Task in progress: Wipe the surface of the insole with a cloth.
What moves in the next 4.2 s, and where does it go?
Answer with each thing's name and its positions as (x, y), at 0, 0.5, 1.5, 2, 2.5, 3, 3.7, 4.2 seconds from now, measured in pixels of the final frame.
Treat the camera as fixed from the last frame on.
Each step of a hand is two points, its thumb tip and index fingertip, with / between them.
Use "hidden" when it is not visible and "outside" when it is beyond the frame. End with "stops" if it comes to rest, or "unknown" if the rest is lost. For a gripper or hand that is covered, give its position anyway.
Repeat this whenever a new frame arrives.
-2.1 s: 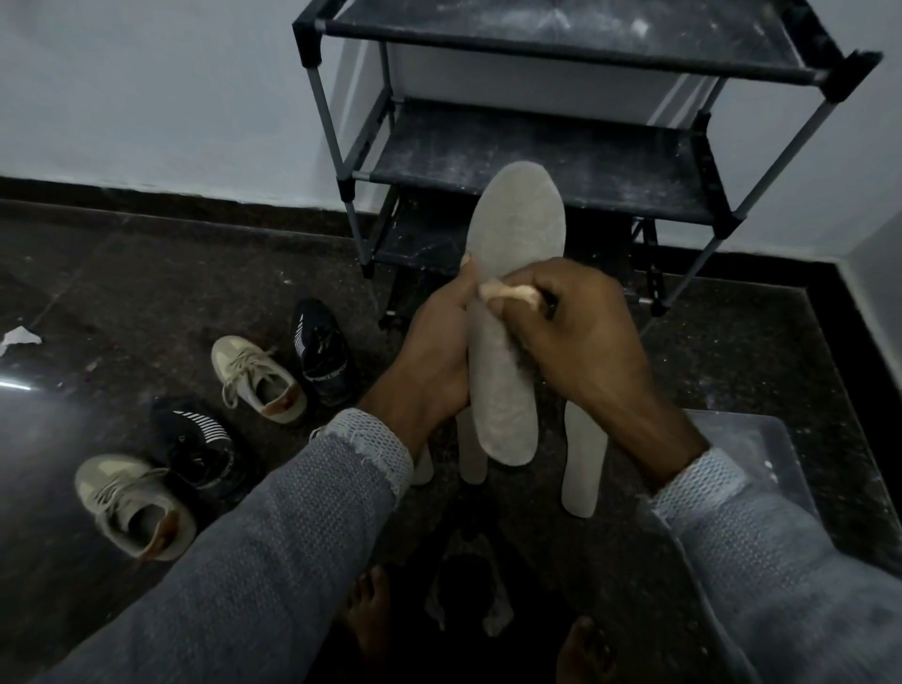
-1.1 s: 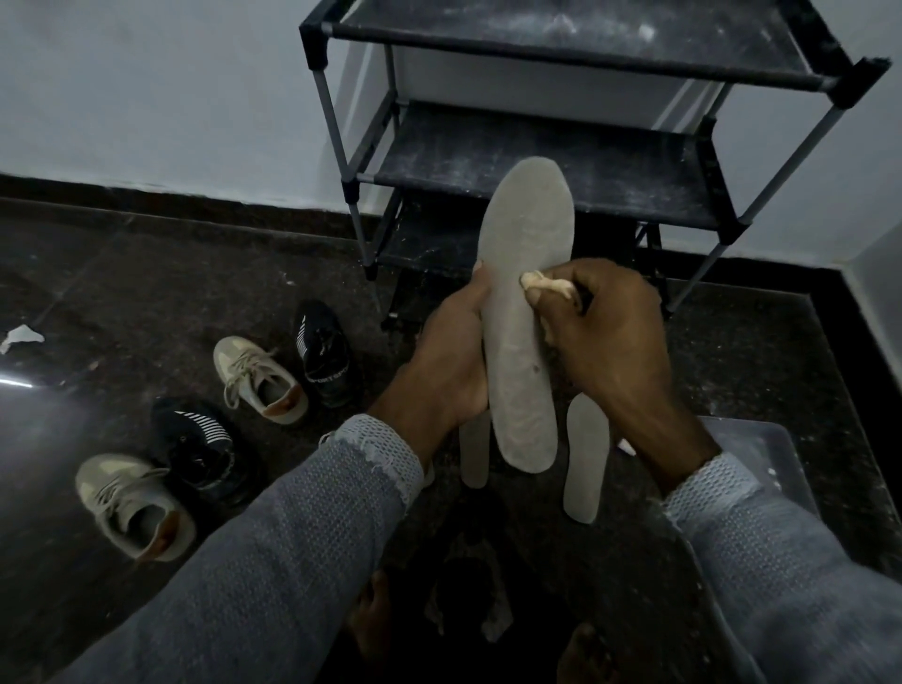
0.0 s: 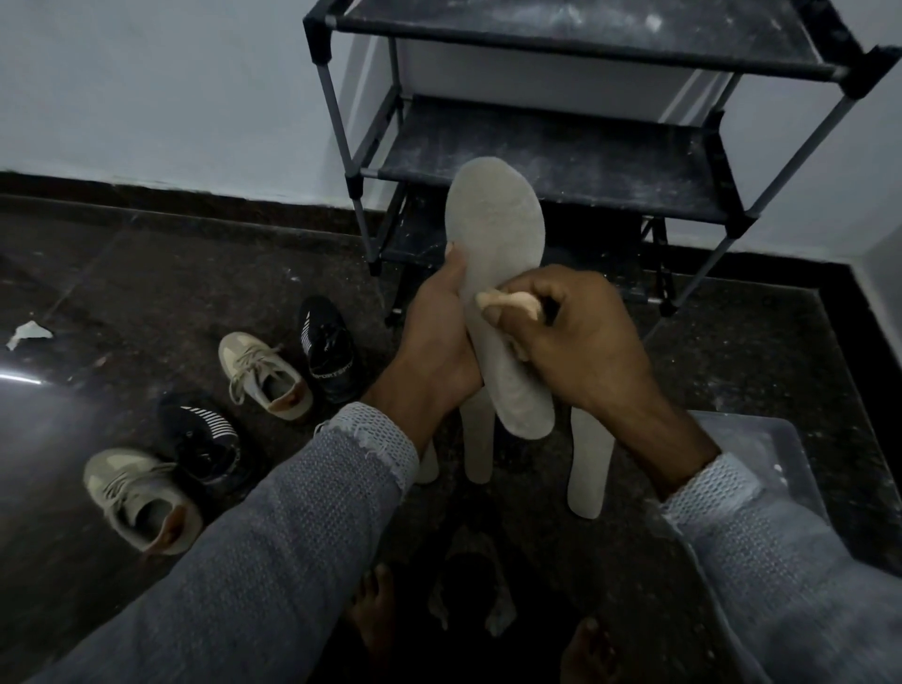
plain light grey insole: (499, 285) (496, 298) (502, 301) (495, 297) (512, 291) (504, 282) (507, 290) (521, 306)
small beige cloth: (512, 302) (530, 286) (540, 288) (538, 290) (565, 272) (515, 308) (546, 285) (544, 275)
left hand: (460, 245)/(517, 261) (463, 245)/(524, 262) (465, 251)/(530, 268) (457, 246)/(521, 262) (480, 253)/(529, 263) (473, 256)/(519, 269) (483, 258)/(531, 273) (504, 271)/(554, 283)
right hand: (486, 301)/(488, 303) (508, 282)/(510, 291) (515, 281)/(517, 288) (515, 285)/(518, 293) (542, 267)/(543, 264) (493, 314)/(498, 317) (523, 279)/(526, 291) (527, 271)/(526, 273)

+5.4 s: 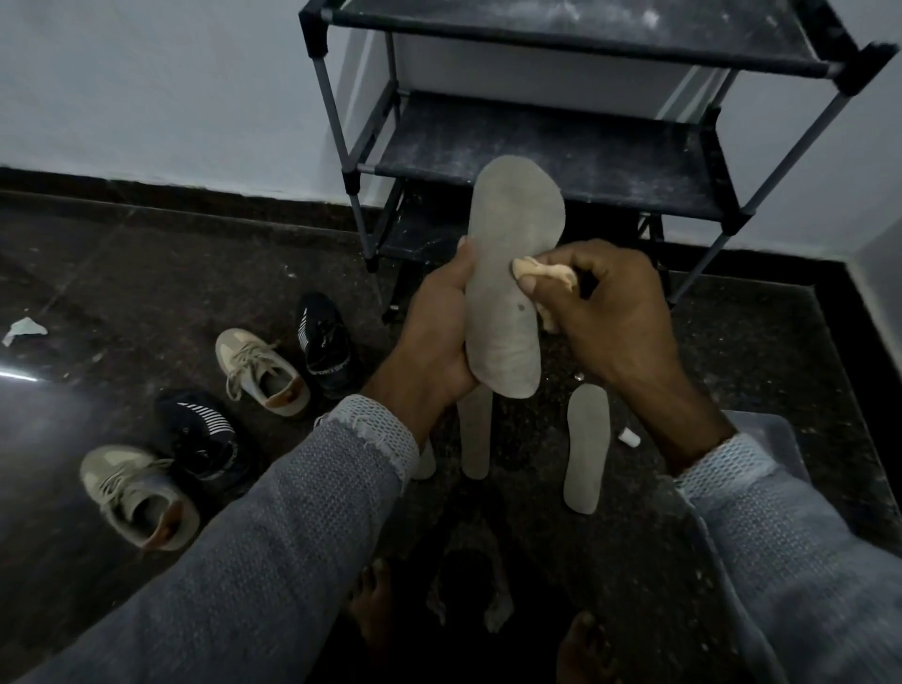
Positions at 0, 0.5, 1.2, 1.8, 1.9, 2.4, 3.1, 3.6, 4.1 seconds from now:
plain light grey insole: (503, 276) (501, 266) (508, 274) (497, 275) (503, 271) (517, 267) (509, 257) (493, 246) (487, 238)
small beige cloth: (545, 272) (535, 288) (557, 274) (541, 291) (554, 285) (572, 264) (551, 277) (497, 317) (509, 306)
left hand: (474, 245)/(532, 264) (467, 242)/(525, 261) (474, 244)/(530, 261) (462, 238)/(523, 256) (465, 239)/(525, 258) (495, 249)/(545, 257) (475, 245)/(540, 261) (456, 235)/(513, 242) (453, 233)/(514, 235)
right hand: (520, 270)/(525, 271) (508, 294)/(511, 292) (533, 271)/(537, 272) (515, 293)/(520, 295) (530, 284)/(532, 291) (550, 260)/(552, 261) (528, 273)/(529, 281) (471, 319)/(471, 325) (487, 303)/(488, 310)

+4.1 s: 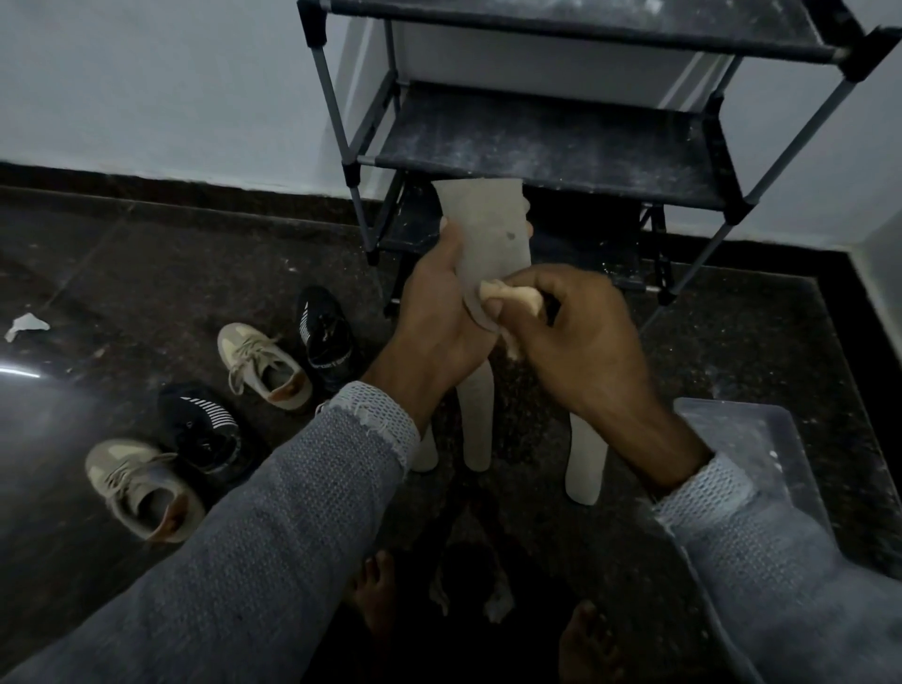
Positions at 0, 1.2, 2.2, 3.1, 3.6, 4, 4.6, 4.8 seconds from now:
plain light grey insole: (489, 228) (502, 234) (491, 262) (501, 248) (491, 265) (495, 267) (515, 267) (498, 273)
small beige cloth: (512, 296) (522, 286) (539, 300) (501, 295) (531, 269) (536, 266) (561, 272) (545, 290)
left hand: (455, 224)/(516, 225) (468, 230)/(526, 242) (470, 228)/(524, 231) (471, 232)/(538, 247) (470, 238)/(539, 246) (474, 239)/(540, 248) (492, 238)/(548, 241) (471, 224)/(523, 234)
right hand: (489, 293)/(491, 300) (499, 286)/(500, 282) (513, 307)/(509, 301) (478, 294)/(477, 295) (511, 265)/(513, 273) (514, 261)/(516, 266) (536, 272)/(540, 267) (522, 295)/(524, 287)

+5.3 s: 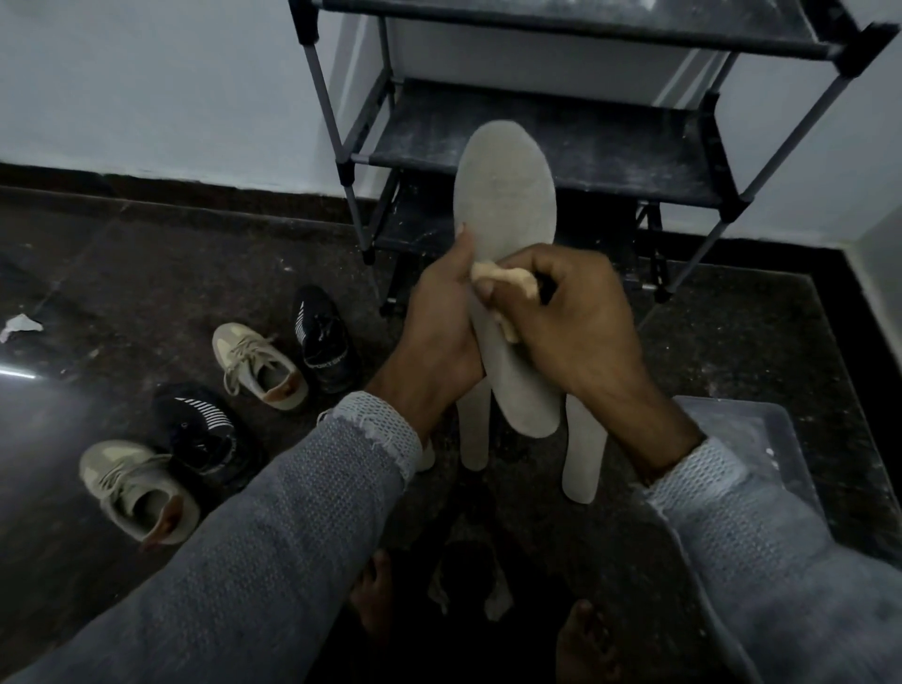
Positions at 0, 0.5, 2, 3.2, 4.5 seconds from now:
plain light grey insole: (505, 251) (508, 281) (522, 294) (511, 352) (526, 329)
small beige cloth: (507, 279) (547, 253) (579, 243) (509, 275) (569, 246)
left hand: (466, 233)/(524, 247) (477, 238)/(536, 248) (488, 246)/(531, 248) (474, 238)/(534, 249) (477, 237)/(539, 247)
right hand: (483, 276)/(487, 287) (528, 241)/(532, 261) (557, 232)/(558, 240) (485, 275)/(482, 267) (545, 237)/(546, 251)

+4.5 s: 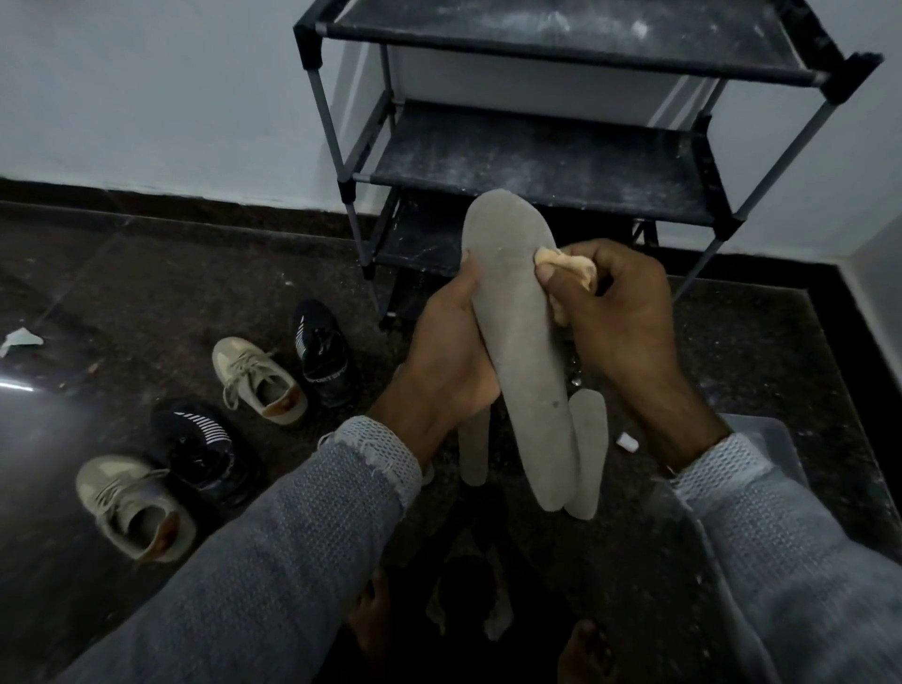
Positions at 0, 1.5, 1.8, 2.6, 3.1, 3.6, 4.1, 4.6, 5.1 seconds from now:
plain light grey insole: (524, 347) (535, 383) (523, 402) (522, 406) (526, 405) (517, 388) (486, 366) (535, 328) (553, 357)
small beige cloth: (567, 267) (560, 266) (532, 271) (542, 265) (570, 264) (563, 270) (537, 348) (583, 347) (594, 376)
left hand: (476, 258)/(536, 267) (488, 266)/(547, 268) (489, 268)/(542, 270) (505, 280)/(552, 289) (505, 279)/(557, 297) (479, 262)/(536, 274) (429, 242)/(490, 237) (492, 274)/(518, 267) (532, 349)/(527, 339)
right hand: (543, 257)/(544, 271) (543, 253)/(541, 269) (515, 265)/(513, 265) (527, 256)/(523, 258) (553, 251)/(548, 256) (543, 256)/(540, 269) (516, 345)/(510, 338) (561, 344)/(561, 340) (574, 365)/(580, 381)

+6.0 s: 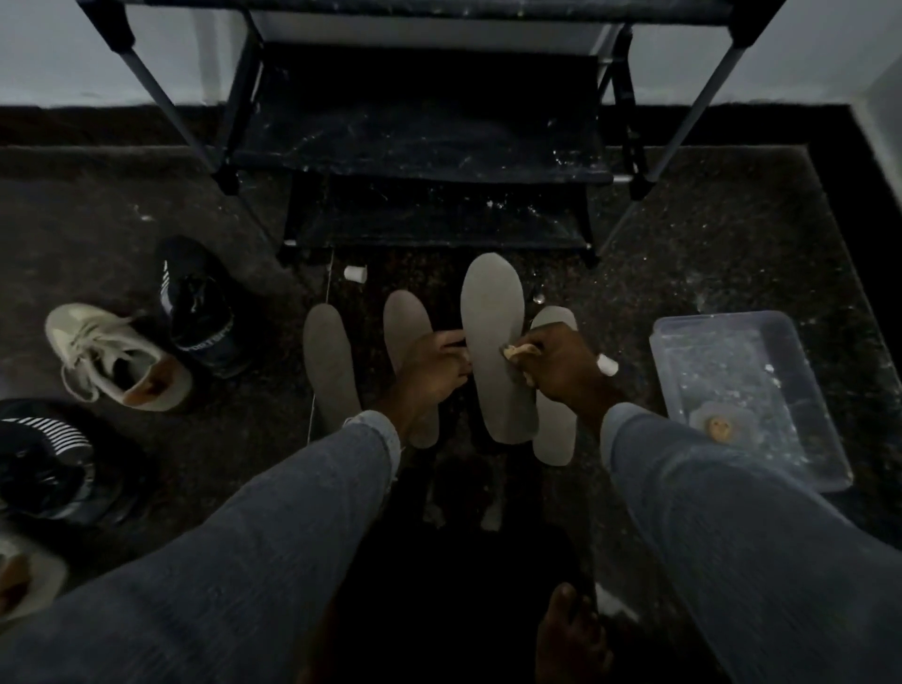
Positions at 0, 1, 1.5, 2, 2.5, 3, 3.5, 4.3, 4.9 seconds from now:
plain light grey insole: (495, 347) (494, 378) stops
small beige cloth: (521, 351) (502, 372) (432, 398) (433, 380) (413, 263) (449, 160) (245, 125) (240, 157) (149, 272)
patterned grey-brown insole: (409, 338) (409, 338) (399, 367) (389, 356) (317, 222) hidden hidden hidden hidden
left hand: (470, 358)/(473, 339) (429, 379)/(432, 374) unknown
right hand: (510, 351)/(513, 364) (491, 371)/(504, 383) (417, 395)/(428, 412) (421, 376)/(426, 390) (389, 265)/(396, 273) (379, 173)/(374, 148) (158, 133)/(130, 84) (188, 144)/(215, 151) (70, 273)/(120, 296)

